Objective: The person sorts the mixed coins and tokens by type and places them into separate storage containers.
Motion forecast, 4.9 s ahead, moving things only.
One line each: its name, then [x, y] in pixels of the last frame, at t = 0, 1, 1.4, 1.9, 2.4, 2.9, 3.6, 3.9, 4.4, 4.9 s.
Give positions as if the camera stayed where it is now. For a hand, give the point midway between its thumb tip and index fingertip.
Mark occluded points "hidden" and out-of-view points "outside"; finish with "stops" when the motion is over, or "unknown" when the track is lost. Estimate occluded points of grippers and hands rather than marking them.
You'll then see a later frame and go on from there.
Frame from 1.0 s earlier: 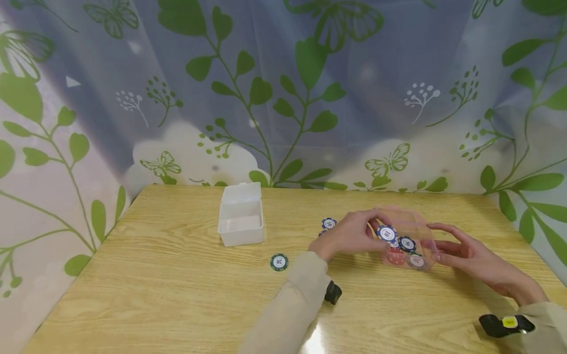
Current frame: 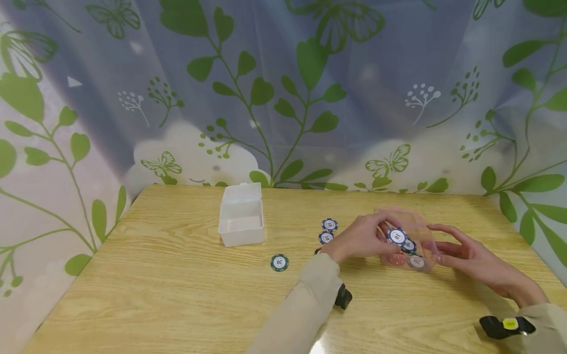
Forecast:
blue poker chip: [397, 237] [398, 252] stops
left hand: [394, 237] [394, 237] [389, 235] [374, 230] [352, 229] [332, 240] [322, 254] stops

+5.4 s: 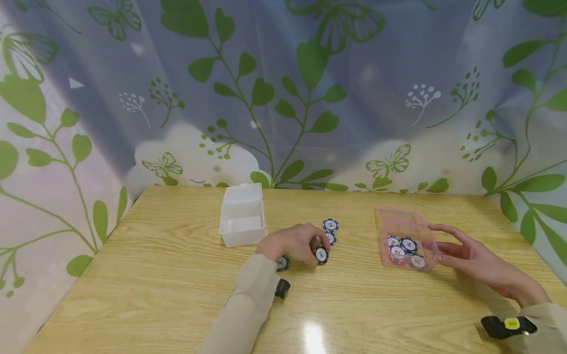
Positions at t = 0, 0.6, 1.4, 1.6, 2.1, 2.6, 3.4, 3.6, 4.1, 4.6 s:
black poker chip: [321, 255] [325, 248] [341, 240] [347, 239] [358, 240] [372, 238] [389, 235] [393, 234] [399, 235] [400, 240]
left hand: [319, 255] [325, 249] [341, 241] [346, 240] [357, 240] [370, 238] [388, 236] [391, 236] [397, 236] [397, 236]

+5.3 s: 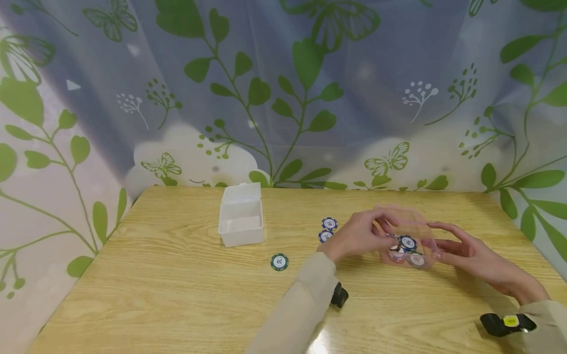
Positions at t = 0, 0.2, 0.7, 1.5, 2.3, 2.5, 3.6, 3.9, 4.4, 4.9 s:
left hand: [390, 232] [385, 229] [367, 225] [340, 224] [324, 233] [326, 234] [326, 235] [326, 235] [329, 236] [325, 240]

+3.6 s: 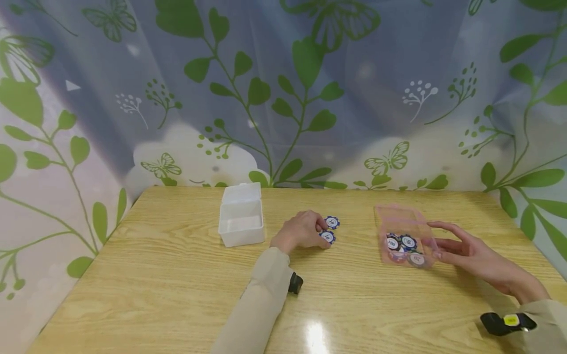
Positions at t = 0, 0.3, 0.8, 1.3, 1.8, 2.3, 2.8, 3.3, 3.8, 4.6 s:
blue poker chip: [327, 237] [327, 237] [326, 236] [325, 241] [324, 242] [325, 244] [325, 242] [327, 235] [334, 229] [351, 228]
left hand: [326, 235] [326, 235] [329, 235] [325, 239] [326, 243] [326, 243] [325, 243] [328, 236] [335, 231] [350, 229]

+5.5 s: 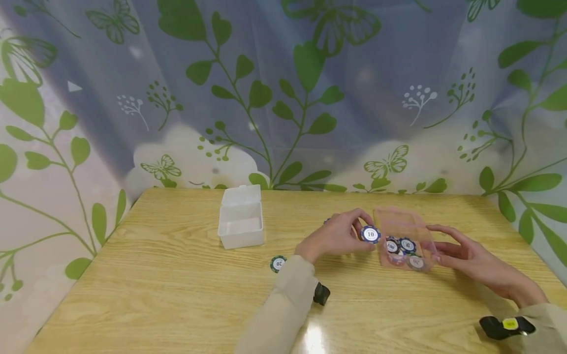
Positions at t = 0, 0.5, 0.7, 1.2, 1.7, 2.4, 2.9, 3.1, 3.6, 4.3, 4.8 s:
blue poker chip: [370, 234] [380, 235] [385, 234] [394, 234] [396, 235] [395, 244] [395, 251] stops
left hand: [369, 235] [380, 237] [383, 236] [392, 235] [394, 236] [392, 236] [391, 236] [387, 234] [371, 230] [351, 223] [337, 220]

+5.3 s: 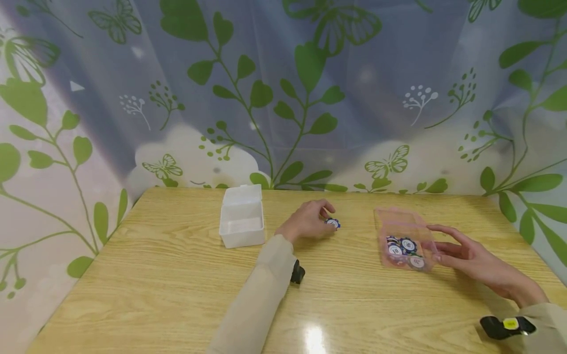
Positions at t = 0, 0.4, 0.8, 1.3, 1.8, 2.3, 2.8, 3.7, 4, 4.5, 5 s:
blue poker chip: [332, 223] [332, 224] [332, 224] [332, 224] [331, 224] [329, 224] [329, 225] [334, 219] [337, 218] [342, 218] [352, 222]
left hand: [333, 218] [332, 221] [331, 222] [330, 223] [333, 223] [331, 225] [330, 225] [335, 220] [337, 219] [342, 219] [350, 222]

